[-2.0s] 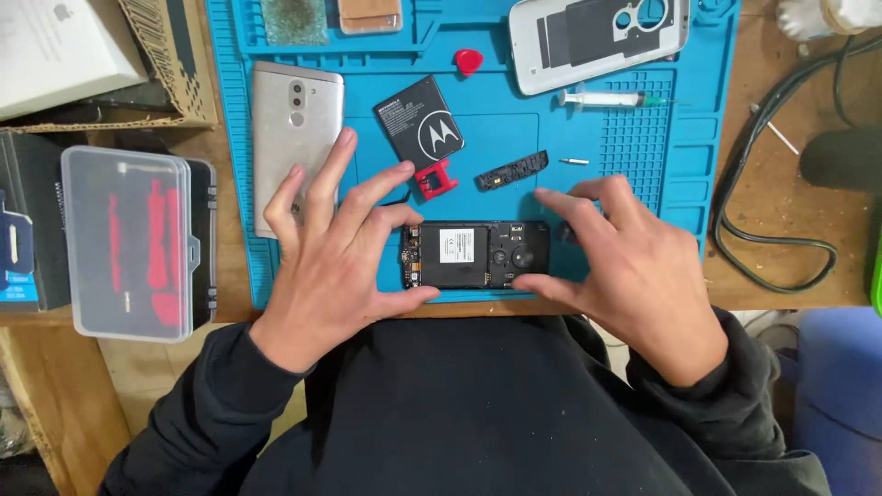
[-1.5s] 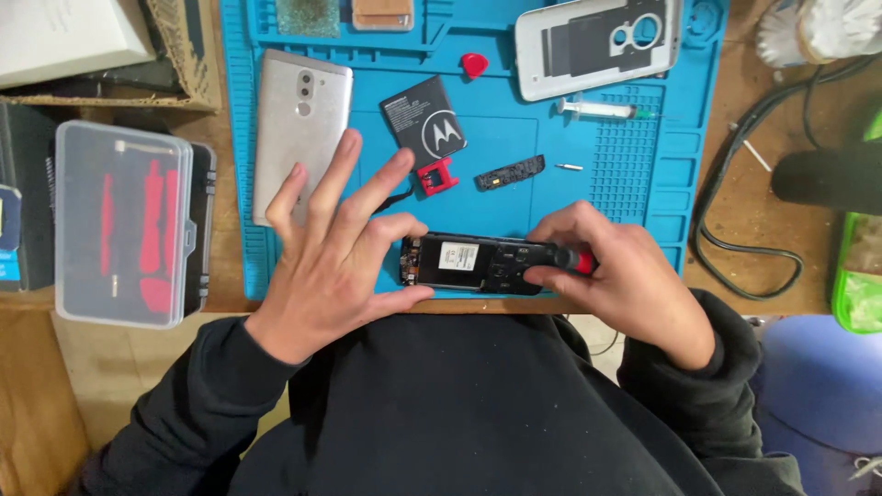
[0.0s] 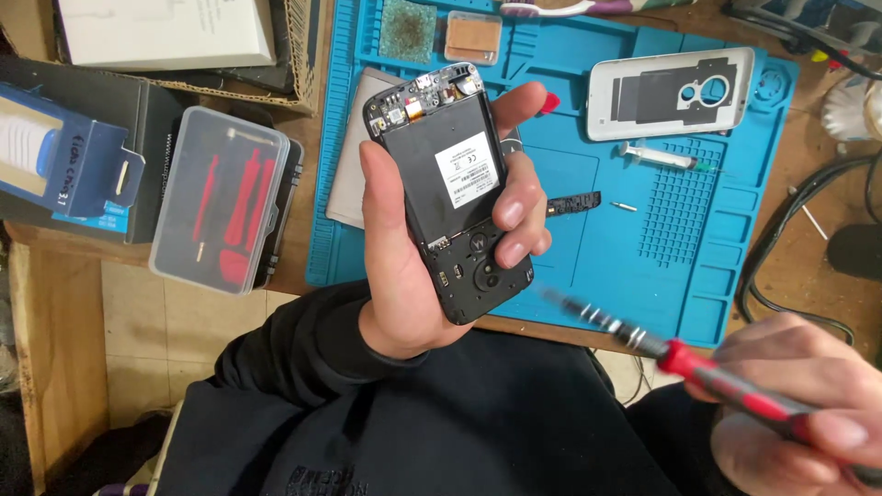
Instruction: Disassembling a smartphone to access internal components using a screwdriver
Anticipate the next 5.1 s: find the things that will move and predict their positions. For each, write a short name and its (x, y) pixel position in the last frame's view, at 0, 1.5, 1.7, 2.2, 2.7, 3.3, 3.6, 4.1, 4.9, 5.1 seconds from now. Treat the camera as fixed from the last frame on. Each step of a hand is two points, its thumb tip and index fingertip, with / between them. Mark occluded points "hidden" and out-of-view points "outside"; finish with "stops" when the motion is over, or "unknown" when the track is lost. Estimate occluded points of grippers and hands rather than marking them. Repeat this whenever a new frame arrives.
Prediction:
opened black smartphone: (449, 193) (440, 182) (440, 180) (478, 190) (486, 191) (491, 187) (485, 184) (482, 183) stops
red and black screwdriver: (696, 368) (614, 340) (608, 348) (623, 335) (629, 335) (633, 336) (633, 327) (632, 324) (625, 306) (623, 303)
left hand: (364, 159)/(541, 93) (415, 218)/(508, 91) (421, 237)/(491, 92) (423, 199)/(531, 117) (434, 195)/(543, 121) (441, 193)/(546, 118) (435, 192)/(536, 113) (428, 193)/(529, 108) (424, 189)/(521, 98) (425, 191)/(521, 99)
right hand: (814, 433)/(726, 408) (689, 389)/(707, 359) (654, 389)/(672, 370) (679, 373)/(691, 350) (676, 407)/(683, 327) (653, 378)/(712, 319) (659, 378)/(709, 309) (669, 348)/(722, 313) (653, 333)/(726, 283) (670, 327)/(715, 284)

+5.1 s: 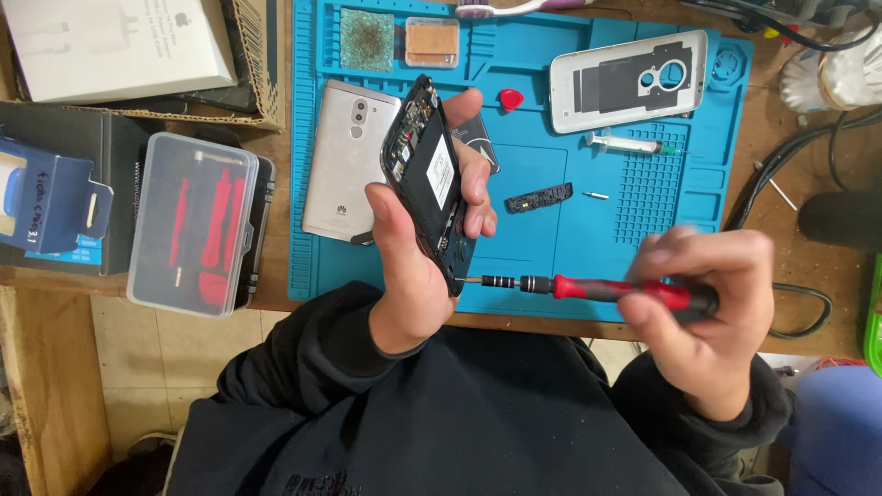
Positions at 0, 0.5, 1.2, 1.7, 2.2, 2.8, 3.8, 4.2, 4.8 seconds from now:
opened black smartphone: (429, 182) (429, 178) (425, 175) (424, 173) (419, 170) (411, 214) (494, 268) stops
red and black screwdriver: (590, 289) (590, 289) (584, 278) (584, 277) (582, 283) (658, 265) (632, 228) (593, 230) (607, 251)
black curved tweezers: (362, 238) (362, 238) (362, 238) (362, 238) (362, 238) (362, 238) (362, 238) (362, 238) (386, 243)
left hand: (372, 198)/(469, 100) (373, 196)/(467, 96) (366, 196)/(462, 91) (363, 192)/(462, 88) (355, 196)/(459, 84) (368, 252)/(451, 158) (459, 306)/(449, 230) (407, 230)/(394, 201) (416, 248)/(413, 234)
right hand: (634, 309)/(674, 263) (636, 315)/(660, 266) (658, 317)/(667, 246) (636, 318)/(664, 247) (634, 295)/(647, 279) (725, 268)/(709, 261) (704, 238)/(687, 239) (658, 228)/(645, 231) (658, 272)/(655, 257)

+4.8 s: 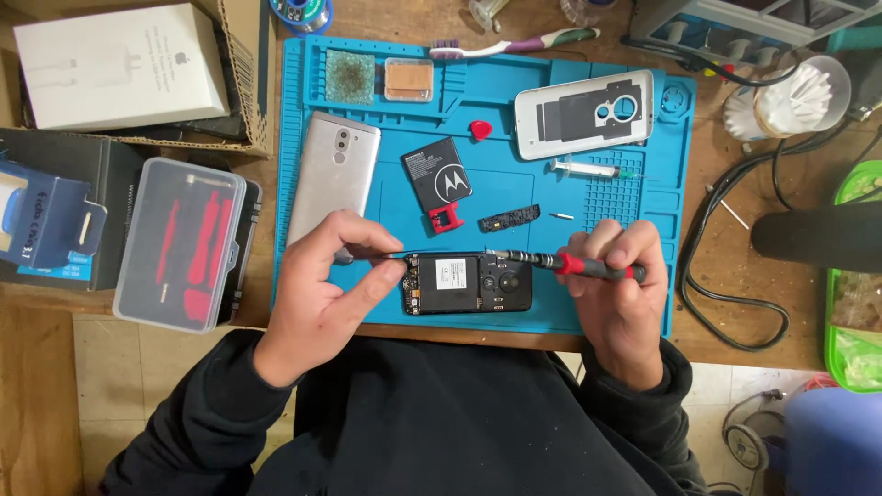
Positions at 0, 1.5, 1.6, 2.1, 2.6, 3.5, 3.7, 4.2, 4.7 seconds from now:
red and black screwdriver: (571, 263) (586, 285) (587, 285) (580, 287) (580, 288) (597, 266) (597, 266) (594, 266) (670, 217)
black curved tweezers: (367, 256) (472, 286) (477, 285) (479, 282) (486, 283) (415, 213) (417, 213) (412, 210) (380, 240)
left hand: (395, 261)/(392, 249) (476, 299)/(495, 273) (480, 300)/(501, 274) (478, 297)/(501, 272) (480, 298)/(502, 276) (404, 210)/(410, 204) (405, 210)/(410, 205) (404, 207)/(408, 201) (372, 240)/(384, 233)
right hand: (615, 280)/(615, 268) (658, 268)/(629, 268) (658, 269)/(630, 268) (653, 268)/(625, 268) (651, 268)/(625, 269) (662, 249)/(638, 258) (663, 249)/(638, 257) (660, 250)/(637, 258) (704, 264)/(710, 261)

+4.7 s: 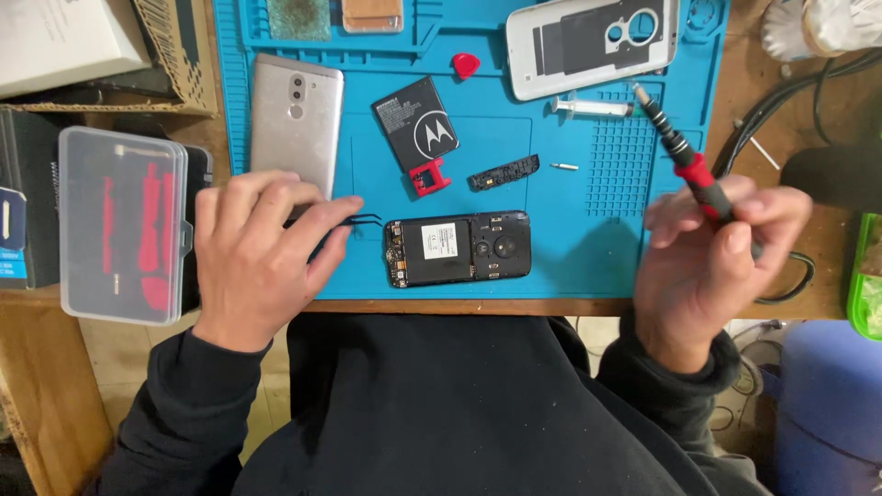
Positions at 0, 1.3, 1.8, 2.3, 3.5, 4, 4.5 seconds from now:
opened black smartphone: (458, 248) (464, 259) (459, 279) (434, 255) (452, 248) (433, 258) (432, 271)
red and black screwdriver: (693, 168) (616, 190) stops
left hand: (339, 209)/(353, 201) (434, 284)/(400, 232) (384, 334)/(361, 221) (455, 334)/(411, 162) (469, 309)/(469, 180) (467, 314)/(443, 198) (469, 310)/(433, 226)
right hand: (732, 224)/(738, 218) (505, 285)/(533, 222) (527, 288)/(539, 241) (530, 269)/(526, 234) (466, 350)/(475, 293) (482, 308)/(476, 285) (475, 296)/(474, 267)

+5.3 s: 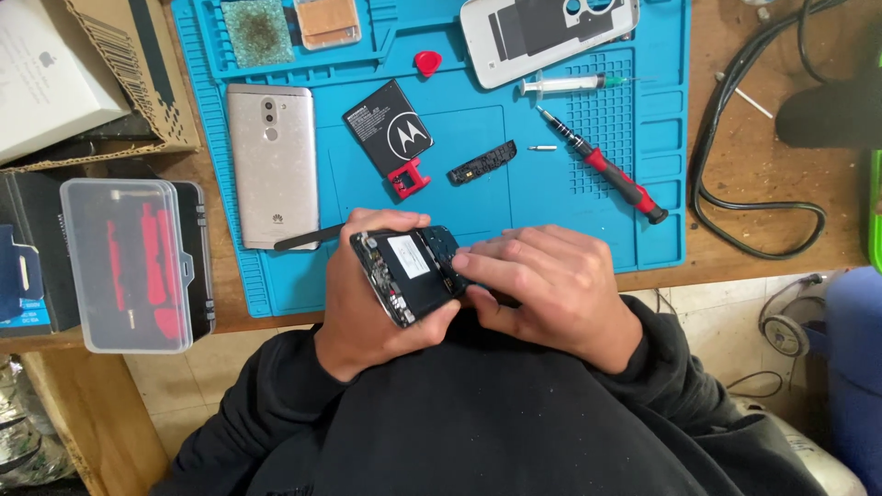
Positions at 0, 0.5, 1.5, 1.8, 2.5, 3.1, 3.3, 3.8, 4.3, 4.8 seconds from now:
opened black smartphone: (412, 270) (413, 267) (407, 246) (414, 263) (410, 280) (435, 313) (443, 317) (439, 296) (443, 308) (439, 298)
left hand: (454, 301)/(408, 220) (462, 288)/(414, 219) (455, 285)/(420, 214) (459, 292)/(425, 211) (444, 303)/(428, 216) (437, 317)/(449, 304) (439, 323)/(460, 313) (433, 290)/(468, 274) (440, 300)/(479, 273) (439, 294)/(466, 272)
right hand: (463, 282)/(457, 257) (464, 303)/(450, 269) (468, 279)/(469, 246) (462, 286)/(465, 241) (463, 301)/(472, 241) (479, 303)/(515, 267) (478, 299)/(513, 270) (487, 260)/(500, 274) (485, 262)/(507, 274) (495, 244)/(504, 254)

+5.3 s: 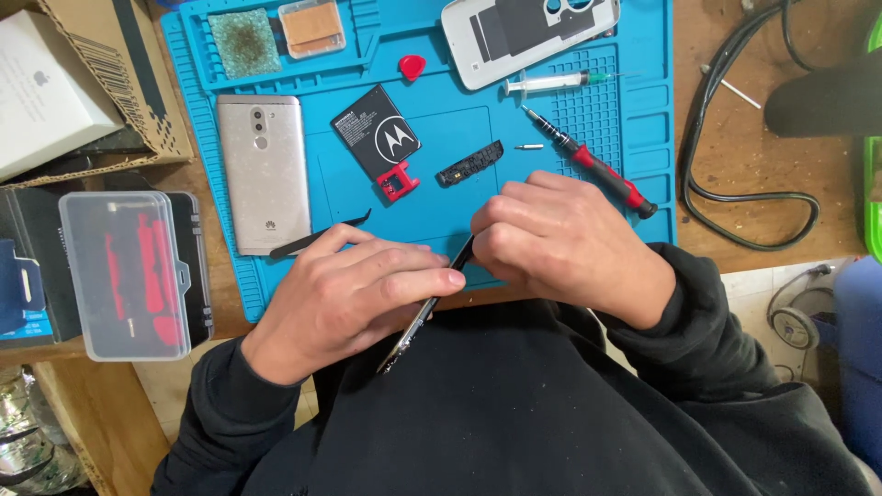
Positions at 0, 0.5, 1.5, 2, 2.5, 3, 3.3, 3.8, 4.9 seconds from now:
opened black smartphone: (429, 300) (418, 286) (419, 285) (425, 275) (439, 282) (442, 280) (424, 270) (441, 276) (429, 276)
left hand: (428, 292)/(457, 277) (407, 282)/(428, 266) (428, 287)/(427, 273) (453, 278)/(429, 270) (454, 278)/(447, 277) (459, 281)/(448, 273) (458, 284)/(436, 248) (475, 297)/(458, 232) (468, 325)/(446, 231)
right hand: (478, 235)/(493, 253) (463, 247)/(493, 232) (466, 270)/(495, 235) (472, 275)/(501, 206) (473, 257)/(511, 217) (469, 267)/(519, 227) (473, 265)/(505, 208) (471, 274)/(485, 232) (480, 298)/(472, 229)

